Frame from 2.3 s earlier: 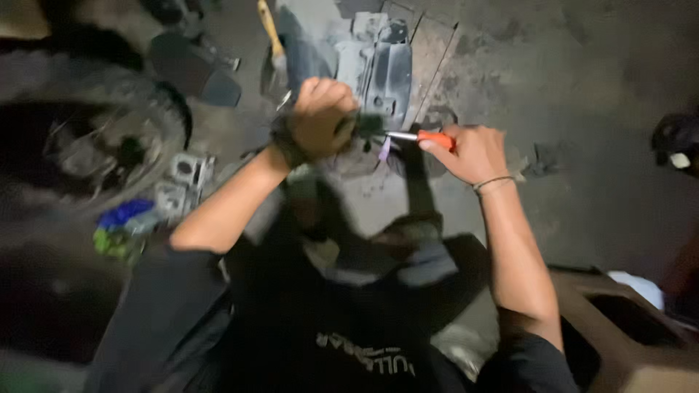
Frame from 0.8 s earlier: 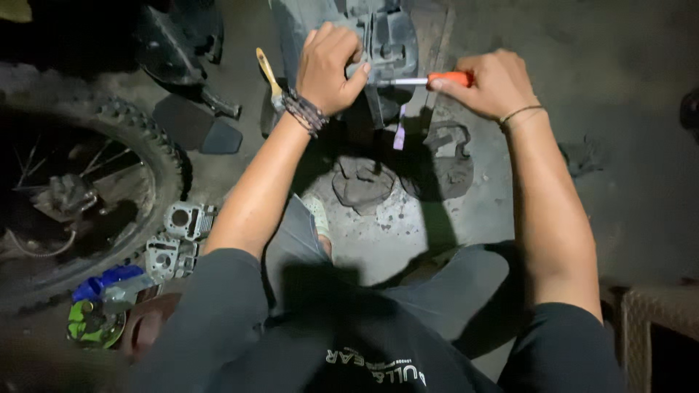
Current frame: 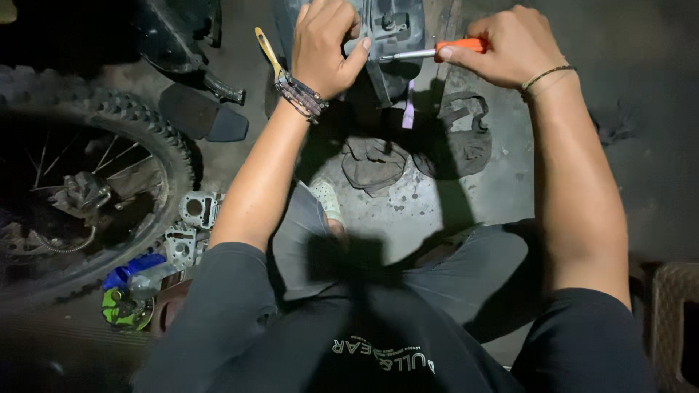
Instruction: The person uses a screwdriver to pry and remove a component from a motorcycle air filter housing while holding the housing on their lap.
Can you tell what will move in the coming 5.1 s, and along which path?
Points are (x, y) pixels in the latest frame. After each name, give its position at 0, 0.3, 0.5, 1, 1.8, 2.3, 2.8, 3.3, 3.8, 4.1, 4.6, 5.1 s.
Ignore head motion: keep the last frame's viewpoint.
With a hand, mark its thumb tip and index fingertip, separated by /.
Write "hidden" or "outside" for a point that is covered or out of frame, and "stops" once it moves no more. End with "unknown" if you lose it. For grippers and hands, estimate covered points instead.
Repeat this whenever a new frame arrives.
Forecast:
orange-handled screwdriver: (447, 49) (445, 49) (443, 44) (444, 51) (453, 31) (450, 45) stops
grey plastic air filter housing: (354, 33) (355, 33) (354, 29) (352, 29) (349, 22) (348, 22) (345, 17) (344, 21) stops
left hand: (365, 41)/(346, 39) (367, 36)/(347, 41) (372, 26)/(351, 38) (367, 16)/(353, 32) (369, 10)/(352, 29) (368, 13)/(352, 34) (368, 13)/(349, 32) (372, 17)/(351, 37) (372, 17)/(350, 37) (371, 20)/(349, 41) (370, 18)/(350, 37) (364, 14)/(349, 34)
right hand: (444, 52)/(496, 58) (440, 49)/(500, 61) (440, 31)/(495, 46) (452, 22)/(482, 47) outside (513, 4)/(490, 21) (491, 10)/(490, 12) (486, 16)/(479, 16) (488, 18)/(480, 20) (488, 24)/(493, 13) stops

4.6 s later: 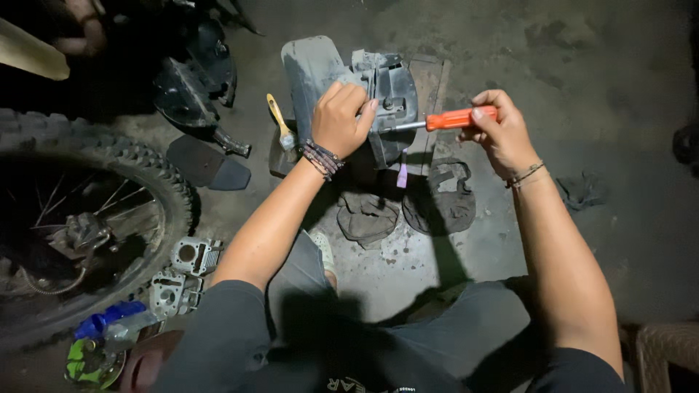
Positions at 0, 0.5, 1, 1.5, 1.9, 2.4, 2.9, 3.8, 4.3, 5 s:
left hand: (377, 101)/(359, 114) (373, 99)/(359, 112) (372, 100)/(358, 112) (372, 100)/(359, 112) (372, 100)/(358, 113) (371, 100)/(357, 113) (377, 101)/(360, 115) (373, 99)/(359, 112) (372, 100)/(359, 113) (382, 125)/(377, 102)
right hand: (475, 111)/(475, 102) (474, 112)/(478, 104) (471, 115)/(475, 107) (478, 117)/(477, 105) (479, 106)/(481, 98) (474, 110)/(479, 101) (479, 109)/(474, 100) (477, 104)/(466, 113) (473, 114)/(477, 103) (475, 117)/(474, 108)

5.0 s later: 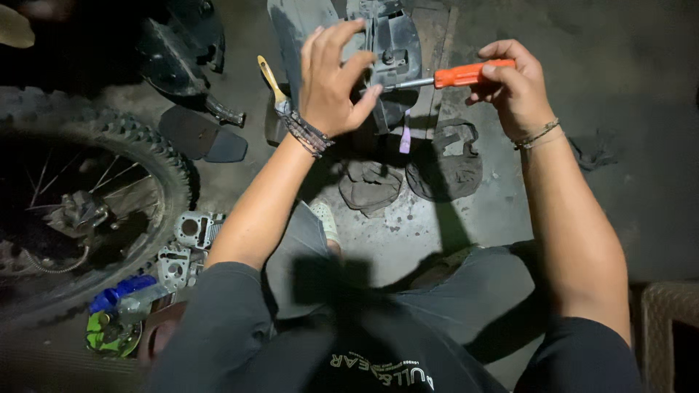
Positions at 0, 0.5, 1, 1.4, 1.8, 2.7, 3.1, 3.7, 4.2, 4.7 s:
left hand: (380, 84)/(373, 58) (382, 86)/(375, 88) (379, 89)/(377, 84) stops
right hand: (484, 71)/(483, 60) (489, 78)/(487, 59) (494, 77)/(492, 56) stops

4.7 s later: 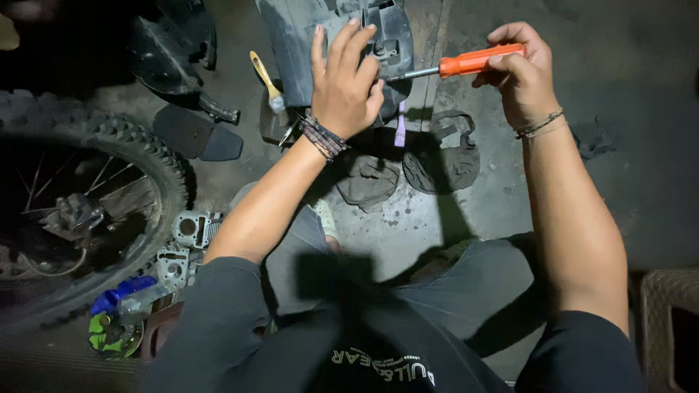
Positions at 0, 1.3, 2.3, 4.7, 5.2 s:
orange-handled screwdriver: (455, 66) (496, 73) hidden (442, 102) (438, 101)
grey plastic air filter housing: (339, 48) (347, 67) (347, 67) (361, 51) (356, 50)
left hand: (378, 75)/(372, 72) (434, 78)/(435, 68) (465, 162)/(461, 140) (362, 33)/(364, 30) (364, 40)/(373, 28)
right hand: (492, 62)/(490, 44) (464, 69)/(477, 64) (479, 137)/(489, 142) (468, 81)/(471, 84) (465, 79)/(466, 85)

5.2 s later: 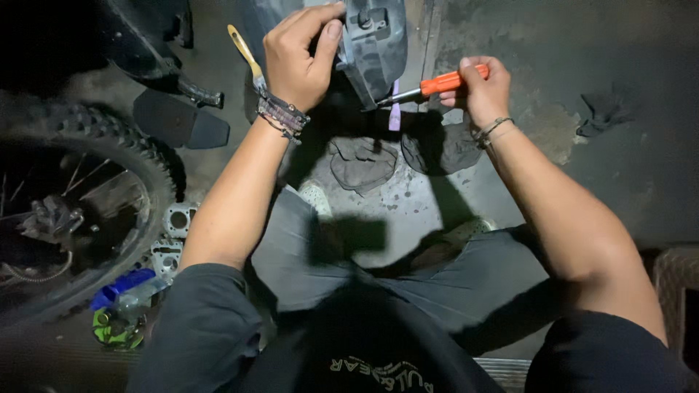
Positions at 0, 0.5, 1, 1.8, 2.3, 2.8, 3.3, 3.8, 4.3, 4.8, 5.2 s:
grey plastic air filter housing: (330, 35) (330, 35) (332, 39) (332, 37) (332, 41) (332, 44) (331, 37) (321, 18) stops
left hand: (333, 28)/(346, 10) (334, 27)/(348, 8) (361, 43)/(342, 15) (356, 31)/(349, 10) (353, 30)/(347, 13) (349, 26)/(345, 16) (350, 27)/(348, 9) (350, 27)/(345, 3) (351, 33)/(344, 12) stops
right hand: (463, 60)/(464, 65) (463, 60)/(464, 66) (462, 63)/(466, 73) (461, 66)/(466, 80) (460, 65)/(462, 81) (459, 79)/(459, 77) (462, 77)/(463, 68) (460, 72)/(457, 68) (450, 79)/(454, 69) (458, 66)/(454, 69) (454, 78)/(458, 65)

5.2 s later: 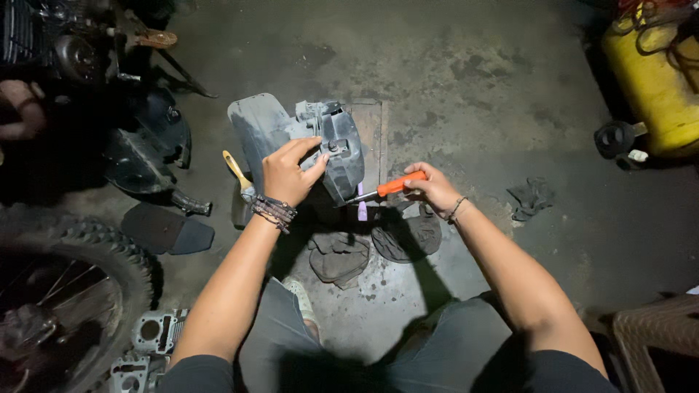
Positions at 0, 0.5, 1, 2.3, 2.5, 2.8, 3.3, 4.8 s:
right hand: (404, 182)/(405, 172) (401, 182)/(404, 175) (402, 174)/(404, 174) (406, 178)/(404, 178) (407, 174)/(406, 182) (405, 178)/(403, 179) (406, 180)/(404, 181) (390, 204)/(393, 194)

